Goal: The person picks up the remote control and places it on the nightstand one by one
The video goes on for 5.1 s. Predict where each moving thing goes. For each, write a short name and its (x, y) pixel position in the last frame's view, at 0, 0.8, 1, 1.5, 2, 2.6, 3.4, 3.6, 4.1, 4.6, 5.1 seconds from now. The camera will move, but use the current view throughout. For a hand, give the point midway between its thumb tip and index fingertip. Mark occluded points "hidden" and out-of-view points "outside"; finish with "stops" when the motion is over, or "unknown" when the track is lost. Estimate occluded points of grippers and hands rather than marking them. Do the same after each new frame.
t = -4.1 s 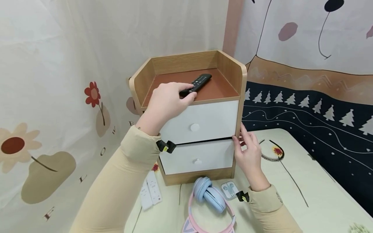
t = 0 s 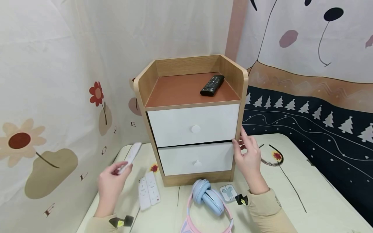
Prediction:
white remote control: (129, 159) (136, 96) (158, 95) (183, 97) (189, 92) (199, 86) stops
left hand: (124, 164) (127, 113) (148, 109) (175, 106) (183, 100) (190, 95) (191, 93) (190, 93) (164, 137) (140, 176) (139, 191)

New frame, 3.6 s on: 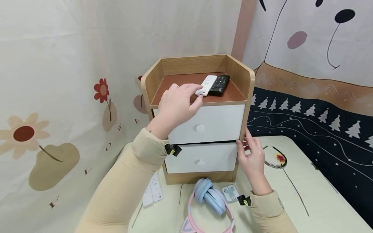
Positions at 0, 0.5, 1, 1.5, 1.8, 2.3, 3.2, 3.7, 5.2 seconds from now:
white remote control: (147, 195) (147, 195) (147, 195) (147, 194) (143, 192) (137, 179) (136, 158) (122, 102) (194, 88)
left hand: (196, 93) (171, 134) (145, 172) (143, 186) (138, 186) (129, 182) (129, 165) (113, 120) (186, 94)

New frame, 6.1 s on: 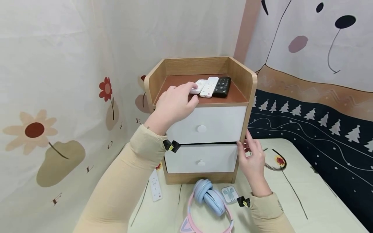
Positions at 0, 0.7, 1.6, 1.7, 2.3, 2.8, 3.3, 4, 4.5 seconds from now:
white remote control: (155, 185) (155, 185) (155, 185) (155, 182) (147, 172) (144, 173) (145, 171) (135, 130) (128, 94)
left hand: (191, 92) (163, 116) (153, 178) (154, 183) (139, 178) (135, 180) (137, 178) (126, 139) (118, 106)

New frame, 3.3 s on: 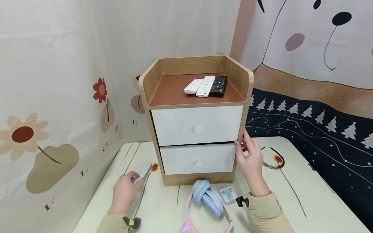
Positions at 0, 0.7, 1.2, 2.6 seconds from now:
white remote control: (142, 173) (130, 131) (121, 94) (178, 92)
left hand: (134, 180) (121, 141) (111, 108) (171, 100)

